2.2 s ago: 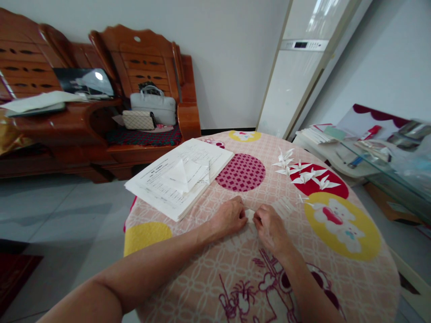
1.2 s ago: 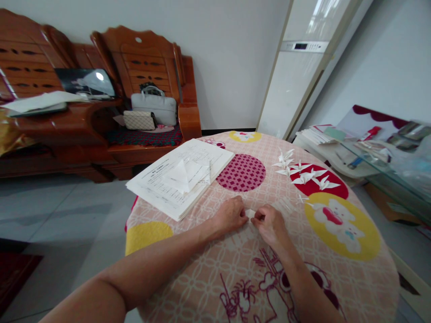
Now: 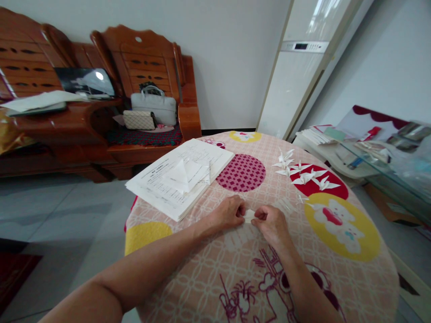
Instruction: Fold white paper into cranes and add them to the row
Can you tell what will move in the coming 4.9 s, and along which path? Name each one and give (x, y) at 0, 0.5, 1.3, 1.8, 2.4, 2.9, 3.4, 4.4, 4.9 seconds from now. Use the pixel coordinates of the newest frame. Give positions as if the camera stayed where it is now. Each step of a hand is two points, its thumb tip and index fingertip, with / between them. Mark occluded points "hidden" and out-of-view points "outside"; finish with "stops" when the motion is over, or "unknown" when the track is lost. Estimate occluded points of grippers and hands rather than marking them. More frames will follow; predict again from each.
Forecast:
left hand: (239, 218)/(242, 216) (250, 216)/(247, 213) (256, 220)/(253, 221) (240, 214)/(244, 210) (245, 218)/(248, 222) (243, 222)/(247, 223) (244, 220)/(245, 223) stops
right hand: (255, 219)/(255, 218) (256, 220)/(256, 220) (256, 212)/(253, 216) (254, 214)/(255, 219) (255, 224)/(248, 224) (252, 224)/(251, 231) (252, 222)/(250, 229) (252, 221)/(249, 228) (255, 220)/(252, 227)

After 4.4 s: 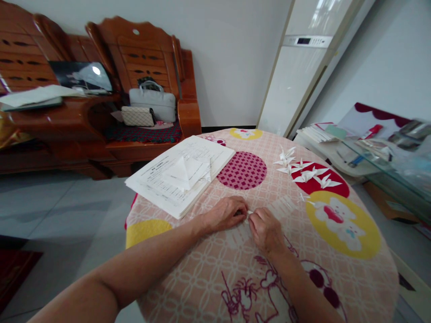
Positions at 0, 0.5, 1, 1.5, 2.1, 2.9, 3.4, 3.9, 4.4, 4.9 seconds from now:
left hand: (245, 217)/(245, 219) (244, 215)/(245, 218) (242, 213)/(244, 216) (242, 214)/(243, 217) (245, 214)/(243, 216) (243, 214)/(242, 215) (235, 214)/(245, 211) (237, 215)/(251, 215) (243, 220)/(249, 221) (243, 217)/(252, 217)
right hand: (253, 219)/(250, 226) (256, 218)/(253, 225) (257, 217)/(255, 224) (256, 216)/(255, 222) (261, 217)/(259, 217) (257, 219)/(256, 220) (259, 220)/(255, 218) (255, 221)/(249, 223) (254, 222)/(249, 221) (255, 222)/(248, 219)

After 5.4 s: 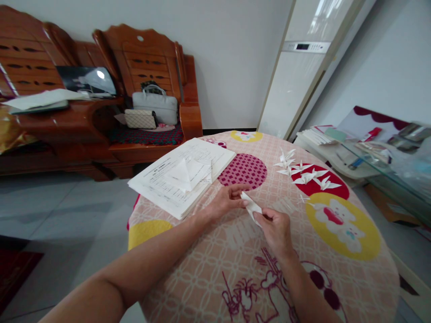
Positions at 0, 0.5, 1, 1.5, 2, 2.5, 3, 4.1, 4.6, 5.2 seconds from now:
partly folded white paper crane: (253, 208) (254, 209) (249, 214) (248, 227) (246, 227) (246, 225) stops
left hand: (251, 207)/(253, 191) (256, 212)/(256, 205) (255, 215)/(256, 207) (252, 224)/(266, 200) (247, 220)/(252, 216) (247, 220)/(252, 214) (248, 220)/(256, 215) (242, 229)/(242, 231) (246, 228)/(246, 229) (243, 223)/(242, 226)
right hand: (256, 213)/(255, 221) (253, 213)/(254, 222) (254, 212)/(253, 220) (261, 220)/(255, 223) (257, 220)/(250, 224) (255, 219)/(252, 224) (255, 219)/(251, 223) (251, 229)/(249, 233) (252, 227)/(249, 234) (254, 225)/(252, 233)

